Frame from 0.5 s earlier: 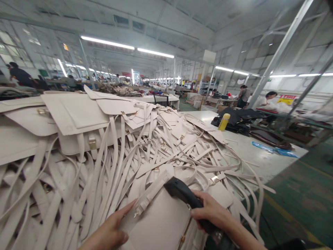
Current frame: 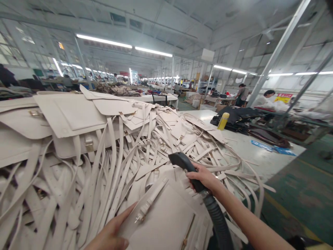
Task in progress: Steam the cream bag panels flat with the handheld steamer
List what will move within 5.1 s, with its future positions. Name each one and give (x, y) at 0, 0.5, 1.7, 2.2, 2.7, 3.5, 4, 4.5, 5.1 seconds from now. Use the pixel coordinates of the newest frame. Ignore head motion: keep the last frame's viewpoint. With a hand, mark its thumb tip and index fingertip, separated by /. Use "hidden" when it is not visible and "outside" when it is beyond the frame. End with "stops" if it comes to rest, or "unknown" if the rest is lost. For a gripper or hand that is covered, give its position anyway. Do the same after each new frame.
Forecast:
black handheld steamer with hose: (188, 169) (181, 180) (220, 216) (194, 190) (236, 216) (219, 221) (192, 184) (174, 163) (141, 209)
cream bag panel with straps and zipper: (164, 219) (167, 219) (147, 211) (145, 199) (142, 181) (135, 211) (134, 217) (132, 220) (127, 244)
left hand: (121, 246)/(138, 207) (128, 240)/(140, 205) (110, 227)/(115, 205) unknown
right hand: (187, 177)/(186, 172) (183, 189)/(181, 184) (231, 243)/(214, 212) (197, 206)/(193, 183) (246, 248)/(236, 218) (232, 246)/(213, 209) (192, 194)/(187, 182) (173, 165)/(173, 165) (141, 225)/(136, 212)

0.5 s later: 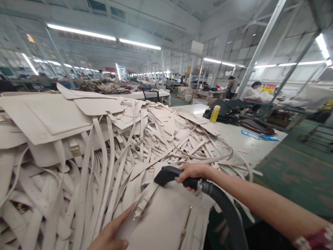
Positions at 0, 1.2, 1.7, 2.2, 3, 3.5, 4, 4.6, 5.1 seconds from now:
black handheld steamer with hose: (176, 176) (214, 206) (189, 184) (229, 204) (214, 211) (187, 179) (169, 160) (136, 210) (127, 202)
cream bag panel with straps and zipper: (164, 215) (144, 210) (140, 199) (134, 182) (130, 212) (130, 218) (129, 221) (124, 245) (121, 247)
left hand: (124, 242)/(136, 206) (105, 231)/(109, 208) unknown
right hand: (178, 185)/(176, 180) (225, 230)/(208, 203) (193, 199)/(188, 178) (238, 233)/(229, 206) (226, 233)/(208, 201) (187, 188)/(182, 178) (167, 162)/(167, 161) (137, 227)/(131, 214) (127, 213)/(124, 206)

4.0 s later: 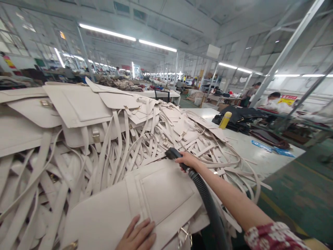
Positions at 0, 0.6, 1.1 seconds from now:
black handheld steamer with hose: (177, 157) (147, 195) (139, 187)
cream bag panel with straps and zipper: (138, 205) (134, 224) (132, 224)
left hand: (146, 246)/(154, 239) outside/(142, 236) outside/(140, 240)
right hand: (176, 159)/(175, 158) (148, 209)/(142, 198) (139, 196)/(136, 190)

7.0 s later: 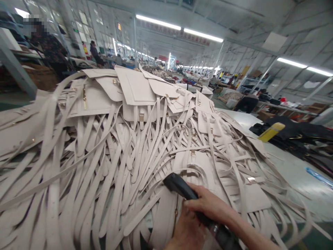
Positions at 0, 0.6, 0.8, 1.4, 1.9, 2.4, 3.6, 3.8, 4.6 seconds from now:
black handheld steamer with hose: (185, 191) (184, 174) (204, 164) (228, 207) (249, 245) outside outside outside outside
cream bag panel with straps and zipper: (185, 202) (187, 204) (191, 194) (194, 177) hidden hidden hidden (199, 167) (193, 183)
right hand: (190, 206)/(181, 194) (188, 186)/(183, 178) (209, 178)/(201, 162) unknown

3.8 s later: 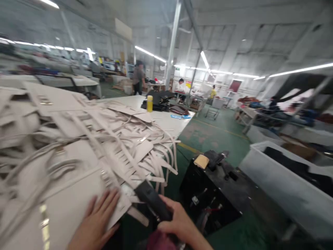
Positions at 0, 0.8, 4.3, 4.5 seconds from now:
black handheld steamer with hose: (155, 203) (141, 215) hidden outside
cream bag panel with straps and zipper: (68, 198) (65, 228) outside outside
left hand: (114, 225)/(120, 198) outside (88, 203)/(93, 193) (85, 205)/(92, 194)
right hand: (159, 235)/(153, 201) (148, 245)/(144, 210) unknown

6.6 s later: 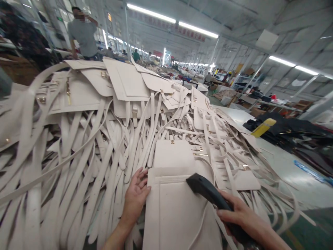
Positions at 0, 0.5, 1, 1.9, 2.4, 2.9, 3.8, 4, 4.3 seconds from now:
black handheld steamer with hose: (211, 194) (171, 186) (180, 196) (168, 173) (166, 189) (169, 185) outside outside outside
cream bag panel with straps and zipper: (177, 198) (173, 199) (169, 201) (169, 200) (173, 210) (174, 213) (178, 189) (179, 189) (179, 192)
left hand: (150, 184)/(142, 168) (149, 188)/(147, 169) (151, 181)/(151, 167) (151, 183)/(150, 171) (153, 184)/(150, 169) (153, 186)/(151, 170) (162, 160)/(162, 157) (162, 163)/(163, 157) (163, 164)/(164, 157)
right hand: (218, 212)/(212, 189) (175, 207)/(170, 180) (186, 222)/(182, 190) (170, 193)/(171, 167) (169, 213)/(167, 181) (169, 204)/(168, 175) outside outside outside

